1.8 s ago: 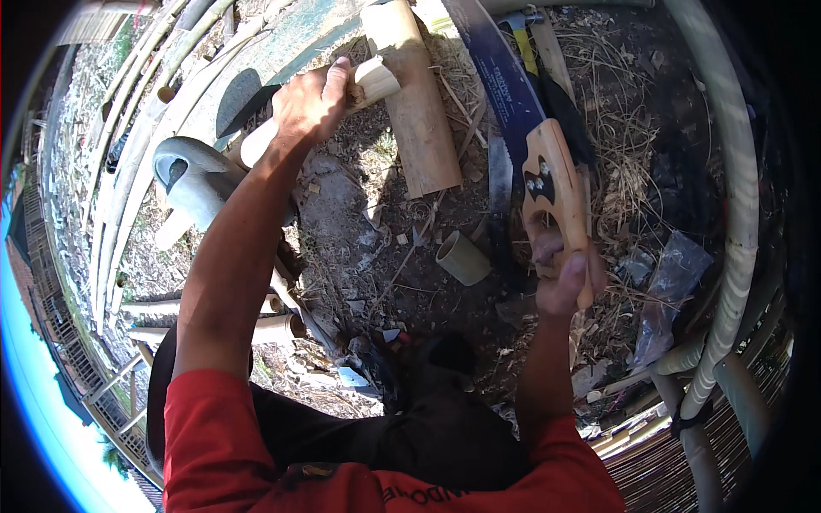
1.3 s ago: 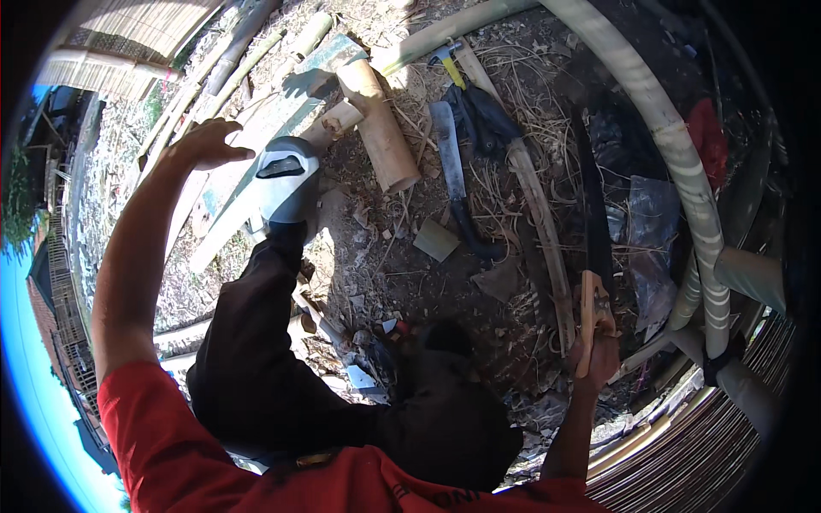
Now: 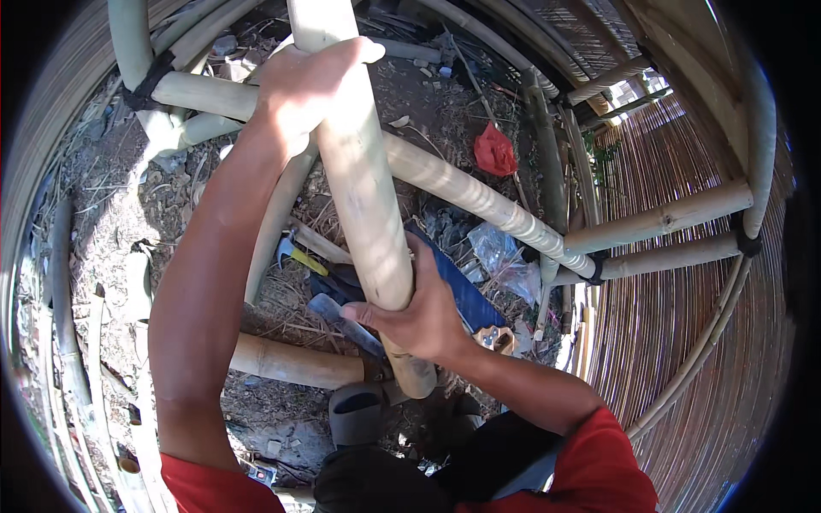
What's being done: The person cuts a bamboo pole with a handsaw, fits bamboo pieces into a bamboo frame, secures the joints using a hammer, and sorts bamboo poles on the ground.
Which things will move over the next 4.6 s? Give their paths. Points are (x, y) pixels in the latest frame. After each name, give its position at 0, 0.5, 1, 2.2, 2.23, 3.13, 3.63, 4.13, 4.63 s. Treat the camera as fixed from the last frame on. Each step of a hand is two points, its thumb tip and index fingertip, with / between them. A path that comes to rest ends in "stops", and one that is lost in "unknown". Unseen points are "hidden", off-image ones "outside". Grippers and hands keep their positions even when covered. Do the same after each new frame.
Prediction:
bamboo pole with notched end: (362, 186) (490, 106) (459, 79) (466, 113) (467, 114) (434, 90) (435, 93) (453, 117) (455, 113)
left hand: (387, 49)/(372, 69) (387, 163)/(365, 105) (388, 163)/(360, 106) (367, 130)/(331, 106) (364, 121)/(329, 102) (418, 38)/(398, 52) (414, 41)/(399, 53) (399, 33)/(396, 45) (396, 30)/(388, 42)
right hand: (362, 309)/(411, 235) (556, 180)/(569, 151) (526, 148)/(531, 126) (501, 138)/(496, 127) (501, 138)/(496, 126) (492, 132)/(497, 113) (492, 134)/(497, 113) (488, 130)/(495, 112) (491, 117)/(506, 101)

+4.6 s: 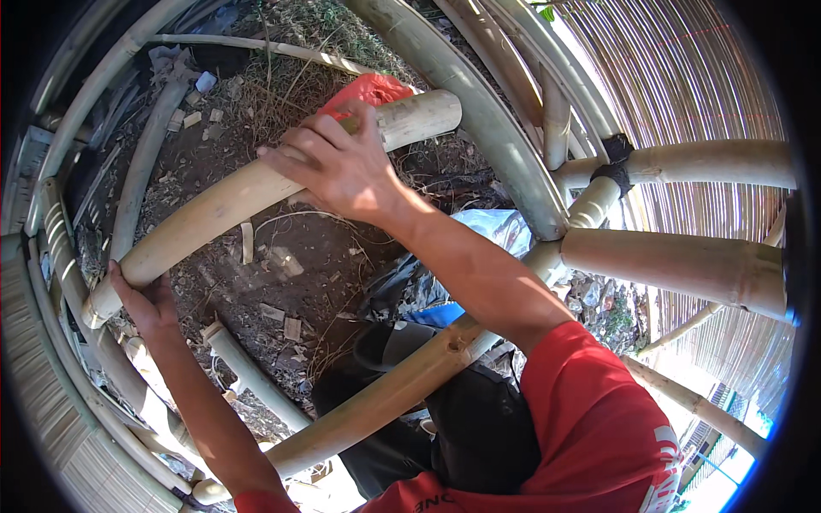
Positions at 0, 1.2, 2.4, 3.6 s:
bamboo pole with notched end: (259, 186) (205, 211) (193, 219) (198, 222)
left hand: (111, 263)/(127, 252) (97, 286)/(125, 258) (101, 280)/(118, 261) (136, 391)/(120, 399)
right hand: (292, 184)/(270, 151) (426, 93)/(404, 105) (407, 113)/(394, 146) (248, 267)/(249, 234)

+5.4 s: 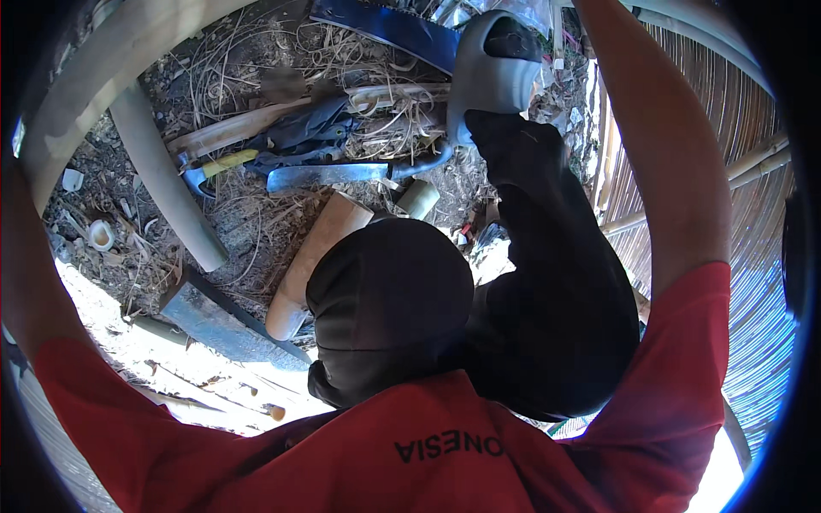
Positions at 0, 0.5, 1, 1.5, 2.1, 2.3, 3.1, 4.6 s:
claw hammer with yellow and black handle: hidden hidden hidden hidden (251, 149) (249, 181) hidden outside

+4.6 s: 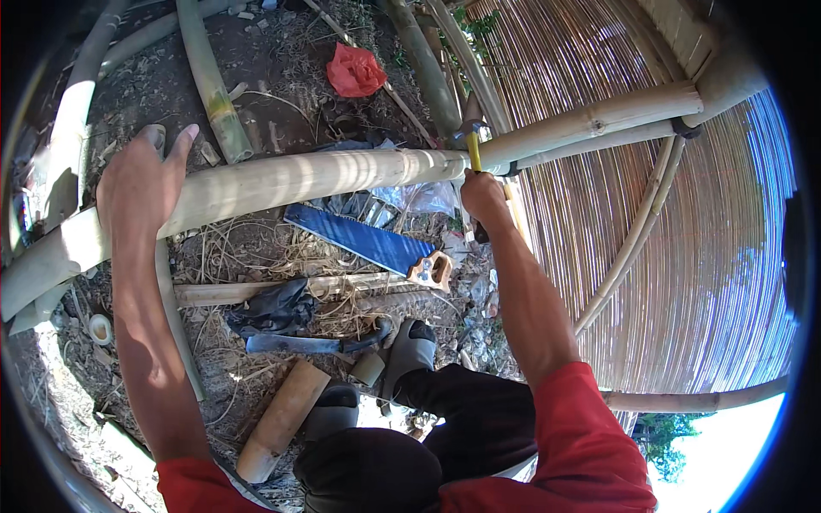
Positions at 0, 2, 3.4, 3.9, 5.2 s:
claw hammer with yellow and black handle: (476, 160) (499, 142) (520, 168) (519, 154) (535, 145)
left hand: (193, 126)/(155, 143) (192, 126)/(154, 136) (101, 177)/(88, 201) (78, 211)/(73, 224) (377, 81)/(357, 98)
right hand: (468, 170)/(473, 187) (494, 139)/(489, 149) (535, 190)/(528, 200) (530, 148)/(521, 159) (534, 144)/(527, 153)

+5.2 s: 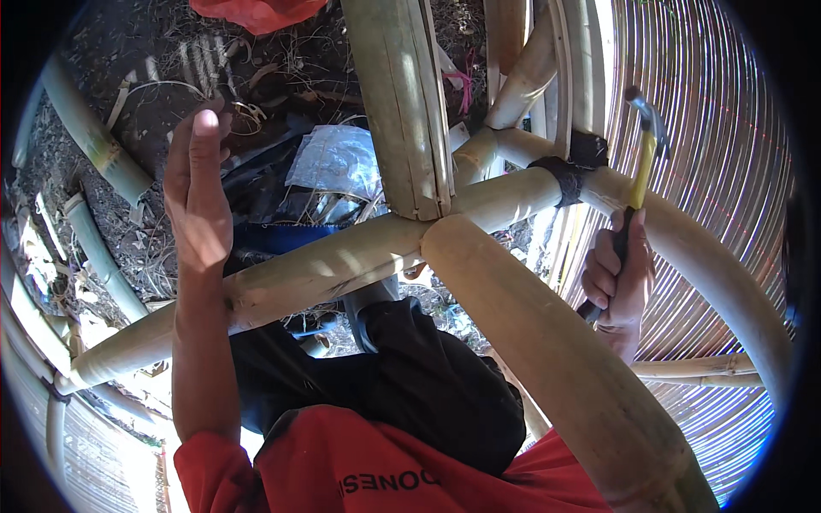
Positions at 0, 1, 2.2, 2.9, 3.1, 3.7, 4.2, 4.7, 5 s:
claw hammer with yellow and black handle: (635, 199) (543, 212) (517, 227) (432, 251) (474, 273) (404, 263) (321, 351) (394, 469) (400, 475)
bundle of split bamboo slats: (400, 83) (400, 83) (400, 83) outside outside (31, 248) (112, 354) (96, 332) (87, 323)
left hand: (196, 110)/(219, 101) (139, 136)/(165, 112) (154, 176)/(135, 127) (336, 147)/(324, 119) (290, 167)/(295, 113) (85, 369)/(69, 310) (119, 388)/(135, 342) (115, 383)/(134, 345) (127, 391)/(143, 349)
right hand: (628, 212)/(602, 225) (553, 242)/(535, 272) (520, 224)/(495, 254) (431, 309)/(400, 310) (465, 331)/(425, 324) (422, 316)/(379, 309) (374, 422)/(344, 359) (389, 511)/(396, 451) (379, 496)/(396, 461)

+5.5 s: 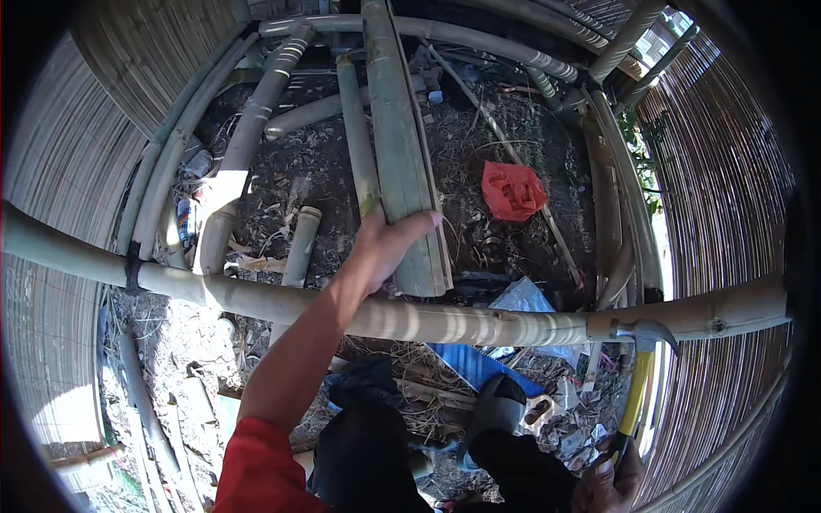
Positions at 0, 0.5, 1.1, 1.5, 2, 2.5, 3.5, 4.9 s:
claw hammer with yellow and black handle: (632, 408) (721, 448) (665, 337) (629, 289) (608, 280) (601, 276) (597, 266) (596, 254)
bundle of split bamboo slats: (402, 147) (465, 180) stops
left hand: (433, 218)/(420, 204) (351, 178)/(324, 169) (563, 352)/(537, 319) (561, 329)/(538, 309) (574, 291)/(569, 286) (574, 302)/(571, 295) (574, 297)/(571, 295) (585, 261)/(577, 305)
right hand: (606, 455)/(604, 448) (681, 474)/(673, 458) (668, 347)/(665, 348) (639, 296)/(643, 276) (621, 286)/(618, 261) (611, 280)/(612, 253) (616, 216)/(605, 224) (616, 195)/(598, 193)

